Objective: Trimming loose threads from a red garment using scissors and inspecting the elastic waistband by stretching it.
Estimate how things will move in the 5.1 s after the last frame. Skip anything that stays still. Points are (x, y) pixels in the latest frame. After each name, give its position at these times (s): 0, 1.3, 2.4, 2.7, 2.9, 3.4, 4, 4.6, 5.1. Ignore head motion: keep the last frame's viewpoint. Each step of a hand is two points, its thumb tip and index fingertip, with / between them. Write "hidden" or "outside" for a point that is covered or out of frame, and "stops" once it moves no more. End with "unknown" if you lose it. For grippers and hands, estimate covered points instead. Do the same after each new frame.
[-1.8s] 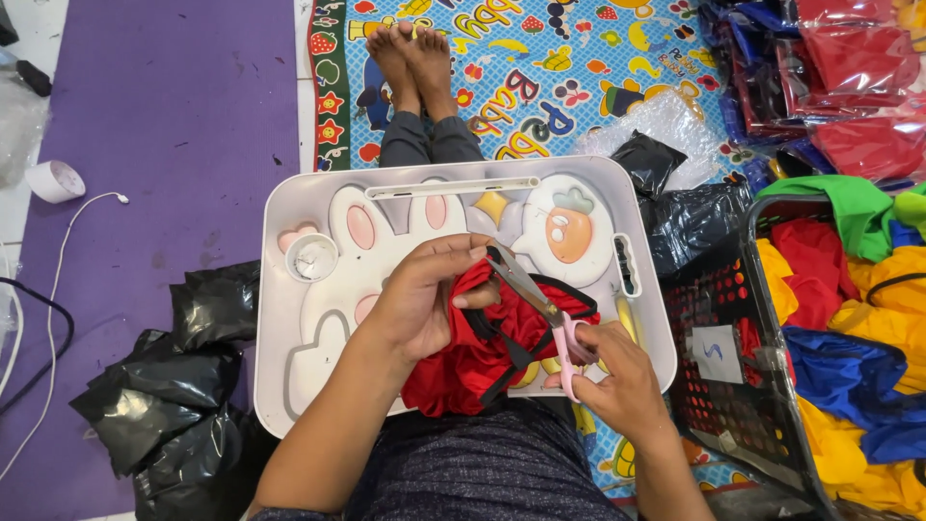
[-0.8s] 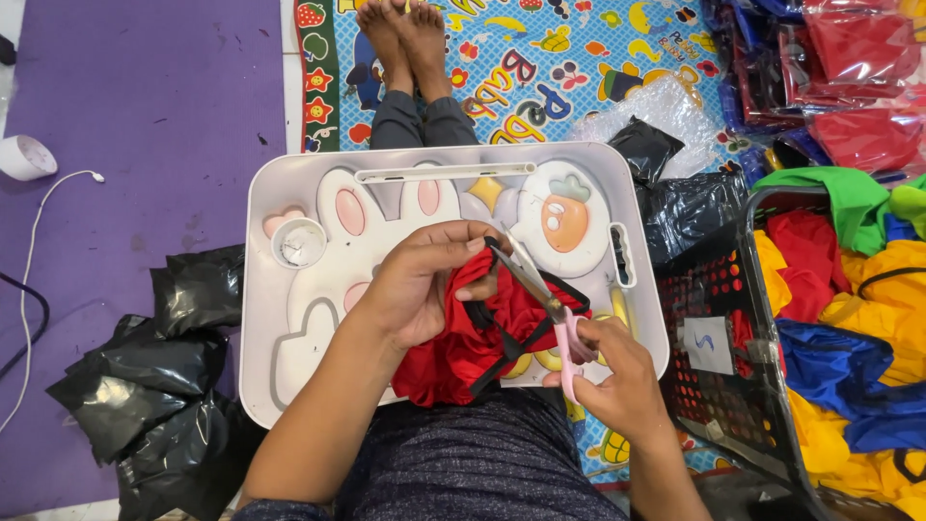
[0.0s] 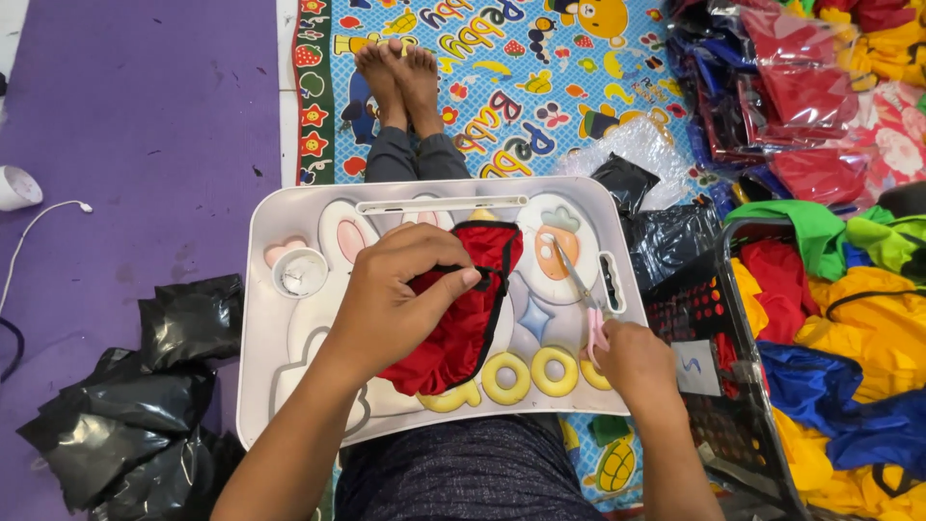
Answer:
red garment with black elastic trim: (456, 318) (451, 322) (442, 287) (446, 279) (450, 284) (449, 280) (443, 284) stops
pink-handled scissors: (589, 304) (562, 272) stops
left hand: (474, 268)/(479, 270) (434, 273)/(447, 265) (344, 221)/(334, 262) (312, 203)/(310, 251) (344, 217)/(336, 257) (510, 341)/(504, 323) (496, 303)/(493, 316) (481, 294)/(482, 293) (474, 291)/(478, 303)
right hand: (598, 354)/(604, 344) (494, 266)/(490, 268) (560, 283)/(559, 271) (588, 287)/(596, 285) (572, 294)/(580, 292) (542, 297)/(544, 307) (527, 313)/(525, 308) (541, 306)/(523, 307) (492, 291)/(498, 293)

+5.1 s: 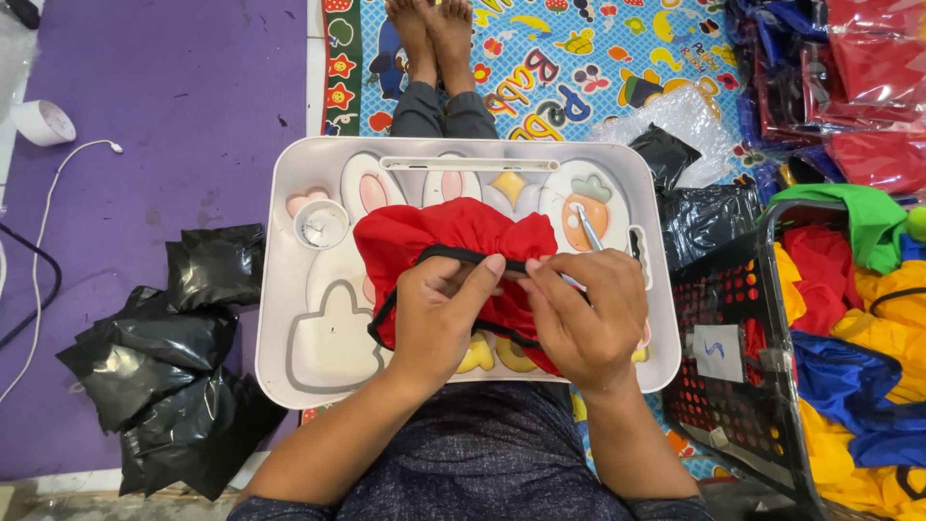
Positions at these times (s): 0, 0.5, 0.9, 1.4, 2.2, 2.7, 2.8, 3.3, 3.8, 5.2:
red garment with black elastic trim: (463, 253) (464, 253) (473, 263) (480, 250) (461, 236) (485, 232) (485, 227) (465, 235) (484, 240) (501, 258)
left hand: (500, 262)/(503, 275) (349, 215)/(353, 239) (408, 221)/(412, 245) (355, 206)/(362, 216) (442, 227)/(465, 221) (337, 202)/(353, 209) (313, 202)/(330, 203) (402, 225)/(410, 246) (402, 232)/(408, 251) (480, 278)/(484, 221)
right hand: (519, 263)/(525, 265) (605, 267)/(614, 275) (526, 266)/(559, 250) (635, 244)/(638, 252) (498, 282)/(490, 233) (646, 242)/(650, 248) (667, 261)/(675, 267) (542, 271)/(580, 256) (631, 264)/(623, 271) (536, 251)/(550, 255)

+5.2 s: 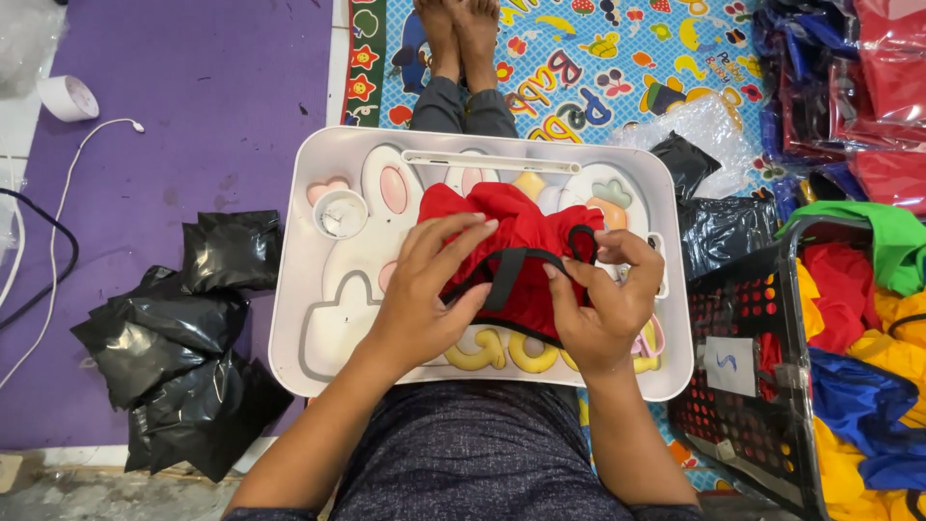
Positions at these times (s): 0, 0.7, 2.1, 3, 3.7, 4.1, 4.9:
red garment with black elastic trim: (514, 260) (517, 309) (504, 332) (500, 330) (498, 315) (504, 274) (419, 269)
left hand: (491, 280)/(499, 223) (494, 254)/(509, 258) (492, 290)/(499, 280) (489, 276)/(496, 274) (495, 284)/(499, 268) (397, 255)/(427, 238) (167, 211)/(183, 172)
right hand: (549, 255)/(562, 260) (542, 267)/(543, 261) (520, 281)/(520, 268) (541, 262)/(535, 266) (536, 268)/(535, 269) (618, 227)/(619, 249) (603, 312)/(604, 278)

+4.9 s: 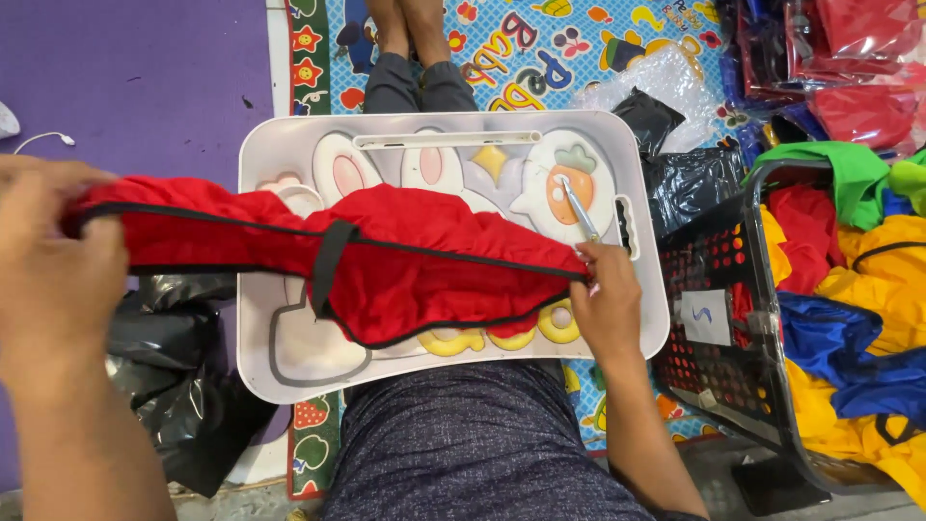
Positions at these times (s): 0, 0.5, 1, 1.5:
red garment with black elastic trim: (383, 260) (397, 257) (386, 195) (401, 104)
left hand: (90, 230)/(99, 184) (109, 248)/(89, 192) (59, 181)/outside outside
right hand: (582, 281)/(580, 246) (618, 252)/(614, 242) (664, 187)/(652, 170) (779, 191)/(777, 137)

